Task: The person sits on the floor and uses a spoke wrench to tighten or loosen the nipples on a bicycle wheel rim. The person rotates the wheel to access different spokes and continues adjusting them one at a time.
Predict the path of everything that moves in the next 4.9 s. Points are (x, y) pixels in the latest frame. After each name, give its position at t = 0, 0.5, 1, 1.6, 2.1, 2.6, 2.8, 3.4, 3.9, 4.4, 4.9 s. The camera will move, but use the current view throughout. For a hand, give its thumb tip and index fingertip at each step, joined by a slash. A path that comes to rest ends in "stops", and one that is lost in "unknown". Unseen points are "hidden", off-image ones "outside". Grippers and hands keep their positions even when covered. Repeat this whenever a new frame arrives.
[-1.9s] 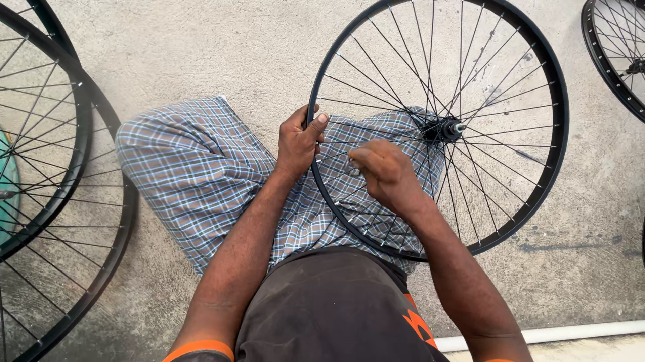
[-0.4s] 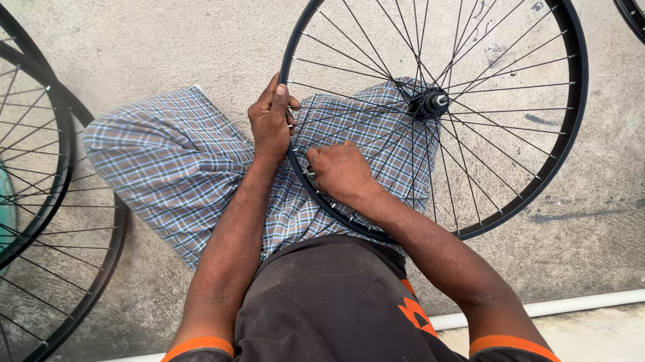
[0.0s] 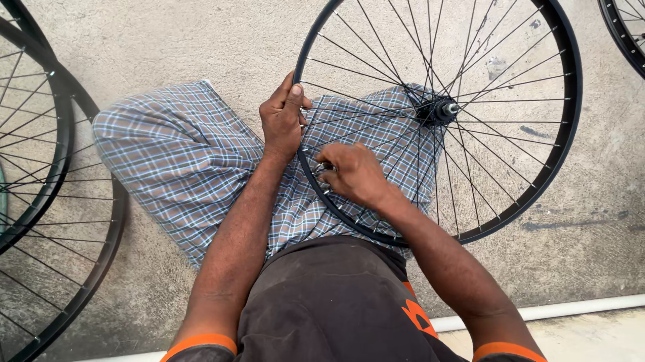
small round metal spoke wrench: (322, 169) (313, 159) (314, 149) (323, 158) (316, 159) (323, 159) (342, 154) (315, 148) (337, 134) (312, 129) (310, 124)
left hand: (298, 85)/(299, 69) (303, 77)/(301, 56) (299, 82)/(302, 66) (293, 85)/(300, 70) stops
right hand: (318, 176)/(319, 162) (322, 152)/(317, 146) (316, 162)/(311, 146) (322, 163)/(333, 156) (313, 171)/(308, 146) (321, 160)/(331, 159) (334, 156)/(340, 155) (322, 156)/(326, 165) (339, 147)/(342, 139) (313, 137)/(325, 136) (317, 139)/(316, 142)

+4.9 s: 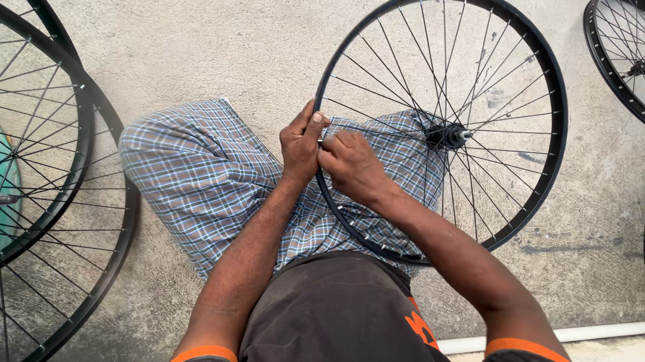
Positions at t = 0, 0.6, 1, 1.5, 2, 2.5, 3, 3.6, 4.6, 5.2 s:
small round metal spoke wrench: (324, 145) (335, 161) (339, 164) (343, 169) (359, 148) (347, 168) (332, 169) (331, 171) (330, 173) (339, 166)
left hand: (319, 113)/(319, 97) (328, 119)/(324, 98) (332, 118)/(327, 97) (339, 121)/(334, 98) (331, 104)/(326, 84) (325, 111)/(317, 91) (321, 112)/(317, 95) (313, 113)/(316, 98) (317, 117)/(317, 102) (322, 113)/(320, 96)
right hand: (331, 160)/(329, 162) (334, 180)/(347, 170) (342, 161)/(347, 159) (343, 186)/(343, 164) (354, 157)/(361, 149) (353, 168)/(349, 163) (331, 176)/(329, 161) (342, 167)/(341, 165) (333, 185)/(333, 181) (345, 170)/(344, 167)

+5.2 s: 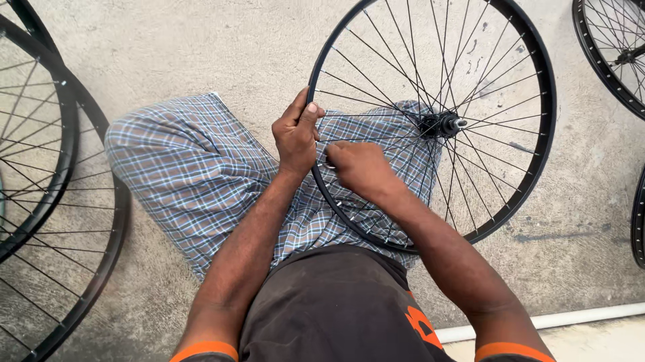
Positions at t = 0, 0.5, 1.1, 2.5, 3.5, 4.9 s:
black spoked bicycle wheel: (438, 124) (435, 118) (451, 130) (439, 131) (442, 129) (444, 128)
small round metal spoke wrench: (331, 159) (345, 139) (329, 168) (326, 175) (335, 151) (330, 157)
left hand: (312, 105)/(310, 88) (314, 87)/(312, 74) (315, 104)/(312, 85) (312, 105)/(312, 89) (309, 105)/(313, 90) (318, 106)/(316, 89)
right hand: (338, 162)/(336, 160) (347, 150)/(351, 146) (339, 169)/(335, 169) (330, 171)/(335, 171) (338, 161)/(339, 154) (327, 167)/(333, 148)

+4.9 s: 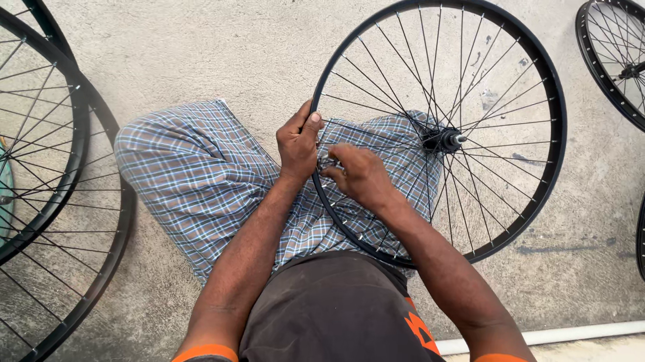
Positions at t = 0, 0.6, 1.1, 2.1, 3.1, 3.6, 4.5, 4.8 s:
black spoked bicycle wheel: (442, 139) (440, 135) (436, 119) (430, 98) (444, 113) (444, 120) (449, 140) (451, 140)
small round metal spoke wrench: (330, 164) (323, 164) (325, 152) (324, 141) (326, 147) (324, 153) (346, 185) (331, 183)
left hand: (318, 114)/(317, 98) (316, 117)/(314, 98) (315, 104)/(314, 89) (316, 94)/(315, 81) (315, 101)/(317, 91) (318, 105)/(318, 94) (319, 112)/(320, 107) (324, 113)/(321, 107)
right hand: (326, 174)/(332, 155) (324, 166)/(329, 161) (324, 169)/(327, 139) (324, 152)/(322, 132) (322, 159)/(323, 137) (325, 162)/(330, 147) (348, 181)/(341, 180) (332, 186)/(333, 181)

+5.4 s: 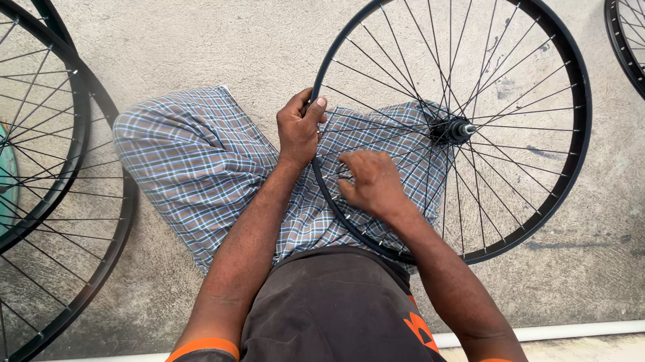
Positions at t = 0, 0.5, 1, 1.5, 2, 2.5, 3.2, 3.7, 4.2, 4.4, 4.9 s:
small round metal spoke wrench: (344, 170) (330, 164) (325, 172) (320, 170) (327, 169) (338, 167) (324, 172) (326, 169) (339, 171) (339, 169) (345, 150)
left hand: (323, 100)/(321, 92) (332, 89)/(324, 67) (325, 97)/(319, 76) (322, 97)/(316, 75) (325, 97)/(318, 75) (324, 97)/(319, 78) (322, 97)/(317, 80) (323, 101)/(318, 83) (321, 99)/(319, 83) (314, 93)/(318, 82) (314, 93)/(318, 81)
right hand: (342, 181)/(343, 159) (331, 172)/(329, 164) (322, 173)/(321, 168) (316, 162)/(331, 178) (333, 174)/(327, 162) (341, 169)/(338, 163) (322, 180)/(323, 167) (321, 160)/(337, 177) (336, 178)/(337, 169) (337, 174)/(338, 167) (347, 154)/(346, 148)

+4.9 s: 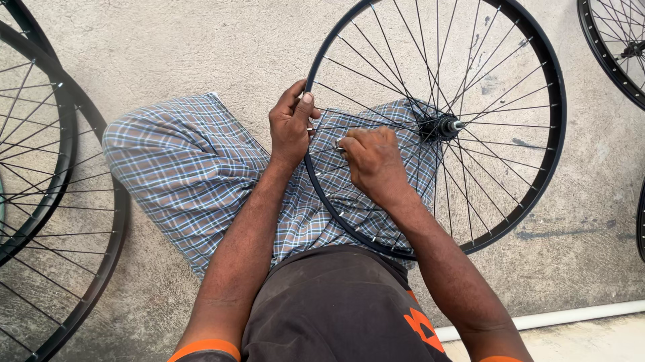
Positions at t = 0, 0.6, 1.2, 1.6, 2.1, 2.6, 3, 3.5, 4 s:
black spoked bicycle wheel: (439, 127) (428, 127) (432, 126) (441, 124) (446, 125) (436, 130) (444, 125) (466, 130) (592, 159)
small round metal spoke wrench: (342, 148) (318, 153) (317, 151) (350, 130) (324, 172) (323, 180) (384, 153) (428, 176) (588, 186)
left hand: (308, 93)/(311, 82) (313, 96)/(309, 79) (314, 96)/(308, 78) (322, 84)/(309, 64) (315, 98)/(309, 80) (314, 101)/(306, 82) (315, 100)/(308, 81) (322, 101)/(316, 81) (395, 116)/(383, 83)
right hand: (344, 152)/(343, 146) (315, 168)/(316, 141) (318, 157)/(330, 152) (352, 143)/(356, 137) (323, 173)/(325, 171) (325, 184)/(325, 185) (380, 155)/(383, 152) (440, 170)/(430, 176) (591, 184)/(590, 188)

